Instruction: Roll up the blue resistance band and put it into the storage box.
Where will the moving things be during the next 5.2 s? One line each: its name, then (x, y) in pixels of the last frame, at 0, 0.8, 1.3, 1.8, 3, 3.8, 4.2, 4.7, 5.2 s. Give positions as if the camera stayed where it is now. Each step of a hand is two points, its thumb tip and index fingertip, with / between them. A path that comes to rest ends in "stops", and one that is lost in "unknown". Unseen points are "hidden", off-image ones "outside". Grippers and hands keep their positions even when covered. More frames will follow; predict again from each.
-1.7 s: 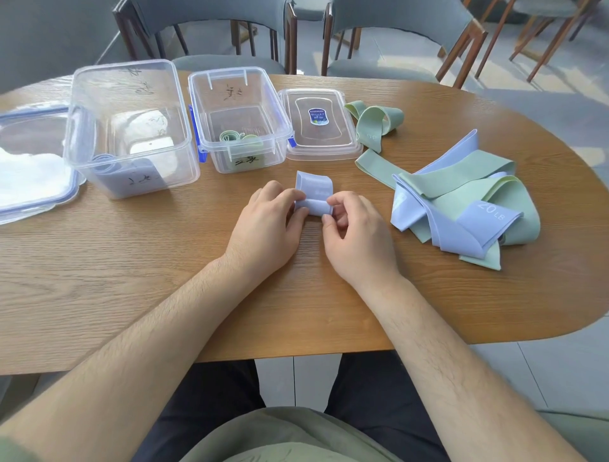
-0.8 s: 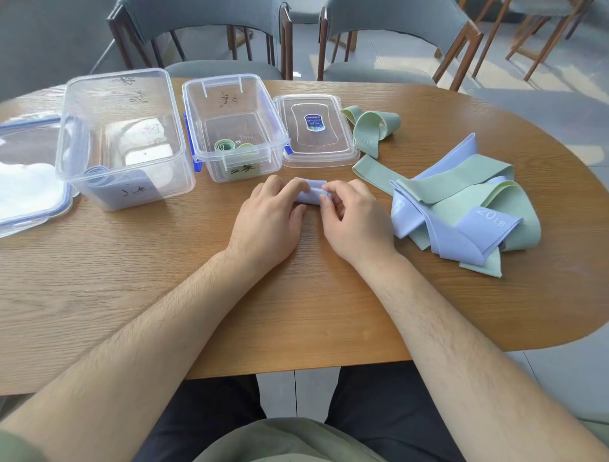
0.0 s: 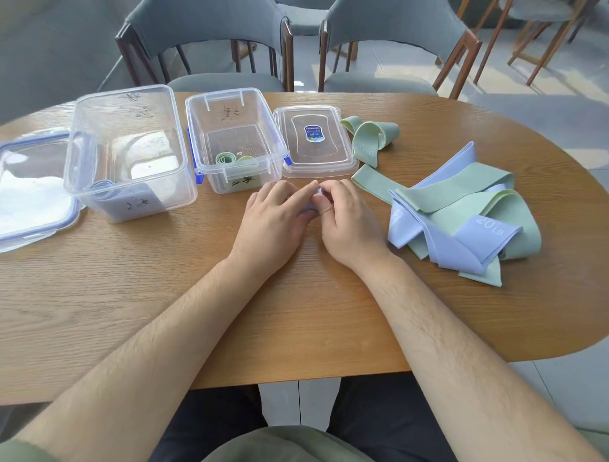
blue resistance band: (315, 198) (286, 222) (286, 222) (287, 215) (281, 218) (249, 193) (135, 140) (105, 149) (120, 170)
left hand: (312, 207)/(310, 182) (287, 219)/(299, 222) (274, 218)/(289, 211) (298, 225)/(297, 213) (286, 208)/(295, 218) (262, 192)/(269, 188) (158, 144)/(156, 135) (99, 124)/(117, 138) (123, 155)/(129, 159)
right hand: (321, 195)/(317, 194) (279, 237)/(287, 200) (284, 235)/(292, 199) (293, 230)/(294, 195) (279, 233)/(288, 192) (253, 218)/(255, 180) (142, 139)/(143, 134) (111, 130)/(116, 127) (126, 159)/(131, 156)

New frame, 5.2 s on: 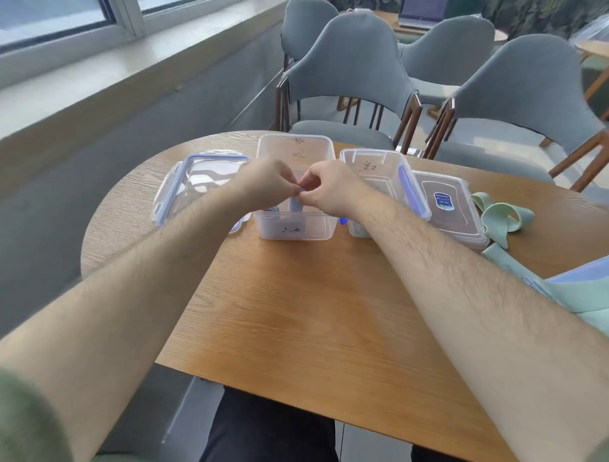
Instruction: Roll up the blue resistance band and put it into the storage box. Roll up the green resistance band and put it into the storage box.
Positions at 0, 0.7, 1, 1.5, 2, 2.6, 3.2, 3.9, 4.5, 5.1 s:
green 30 lb resistance band: (582, 295) (582, 295) (582, 295) (582, 295) outside outside (509, 240) (427, 223) (420, 262) (421, 280)
left hand: (297, 189)/(296, 191) (298, 202)/(293, 204) (294, 182)/(296, 196) (437, 205)/(439, 212) (517, 279)/(514, 272) (531, 289)/(539, 290) (549, 279)/(558, 240) (468, 244)/(453, 221) (447, 246)/(443, 254) (442, 326)/(446, 336)
right hand: (298, 192)/(300, 190) (299, 200)/(297, 205) (307, 188)/(303, 193) (447, 220)/(451, 239) (545, 285)/(549, 288) (548, 301)/(551, 308) (556, 255)/(548, 259) (442, 239)/(432, 236) (446, 230)/(438, 229) (438, 241)/(439, 251)

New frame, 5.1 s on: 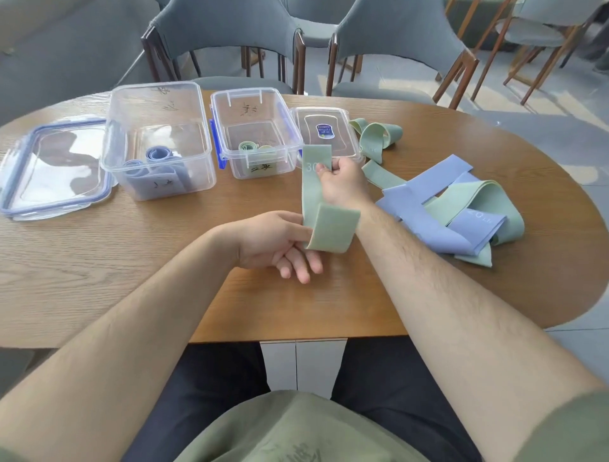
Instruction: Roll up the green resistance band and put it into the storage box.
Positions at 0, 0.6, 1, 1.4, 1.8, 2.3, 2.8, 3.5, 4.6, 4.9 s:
green 30 lb resistance band: (317, 208) (308, 244) (308, 247) (307, 250) (312, 254) (319, 233) (320, 242) (320, 243) (321, 258) (321, 264)
left hand: (319, 235)/(327, 244) (310, 237)/(275, 245) (316, 217)/(308, 186) (314, 244)/(323, 231) (328, 317)/(329, 292) (337, 286)/(339, 268) (329, 300)/(331, 289) (311, 254)/(303, 233) (310, 299)/(305, 283) (310, 302)/(304, 294)
right hand: (317, 165)/(322, 175) (306, 175)/(325, 167) (317, 184)/(313, 179) (318, 184)/(311, 182) (288, 201)/(297, 184) (300, 179)/(306, 170) (307, 173)/(308, 164) (324, 234)/(330, 210) (328, 292)/(325, 268) (329, 306)/(323, 295)

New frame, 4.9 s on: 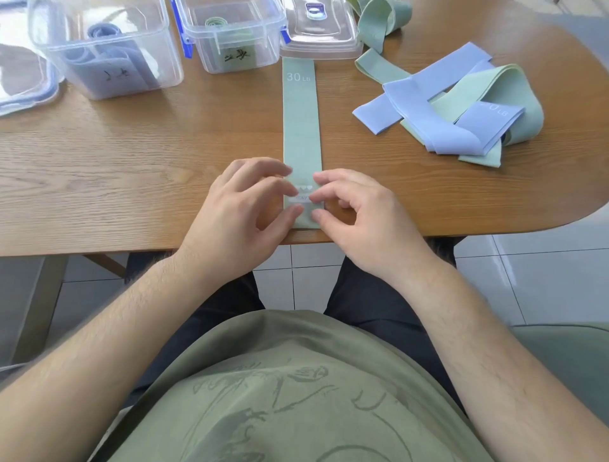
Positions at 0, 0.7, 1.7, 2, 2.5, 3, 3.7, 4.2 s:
left hand: (297, 205)/(290, 198) (305, 228)/(293, 222) (299, 213)/(300, 209) (305, 209)/(303, 205) (303, 210)/(300, 206) (299, 214)/(295, 218) (301, 227)/(293, 227) (294, 214)/(295, 215)
right hand: (318, 210)/(311, 199) (311, 230)/(315, 227) (310, 205)/(314, 203) (315, 220)/(313, 216) (317, 209)/(313, 218) (315, 226)/(314, 229) (309, 229)/(314, 224) (313, 210)/(314, 218)

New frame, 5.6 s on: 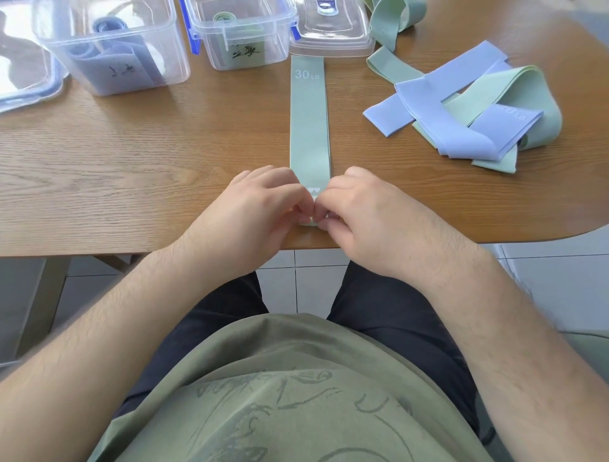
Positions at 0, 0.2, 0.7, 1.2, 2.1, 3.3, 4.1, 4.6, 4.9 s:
green 30 lb resistance band: (309, 139) (310, 139) (311, 136) (311, 132) (311, 132) (310, 126) (311, 122) (311, 119) (311, 117)
left hand: (299, 210)/(305, 212) (301, 216)/(302, 215) (306, 212)/(303, 217) (290, 203)/(298, 205) (299, 197)/(296, 201) (301, 191)/(303, 177) (303, 188)/(301, 175) (302, 179)/(300, 171) (301, 175)/(299, 160)
right hand: (321, 211)/(319, 218) (319, 208)/(315, 217) (315, 218)/(314, 216) (322, 202)/(318, 207) (326, 200)/(318, 201) (326, 189)/(317, 186) (327, 180)/(320, 178) (327, 180)/(319, 173) (328, 167)/(319, 166)

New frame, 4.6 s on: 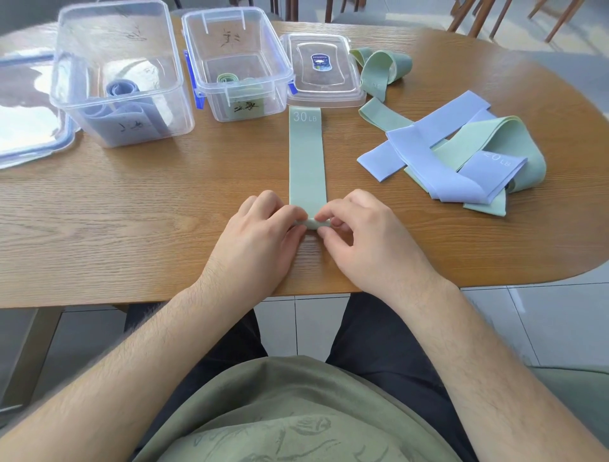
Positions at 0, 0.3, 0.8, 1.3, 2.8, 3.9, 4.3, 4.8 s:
green 30 lb resistance band: (307, 170) (307, 167) (307, 166) (307, 162) (309, 156) (311, 151) stops
left hand: (299, 225)/(297, 217) (298, 221)/(296, 206) (296, 223)/(294, 212) (303, 219)/(302, 197) (305, 204)/(302, 186) (302, 194)/(305, 174) (302, 195)/(296, 184) (299, 188)/(295, 174)
right hand: (323, 226)/(316, 219) (324, 214)/(315, 212) (325, 209)/(325, 211) (325, 204)/(320, 203) (323, 201)/(320, 189) (325, 192)/(323, 180) (326, 194)/(325, 183) (323, 184)/(325, 168)

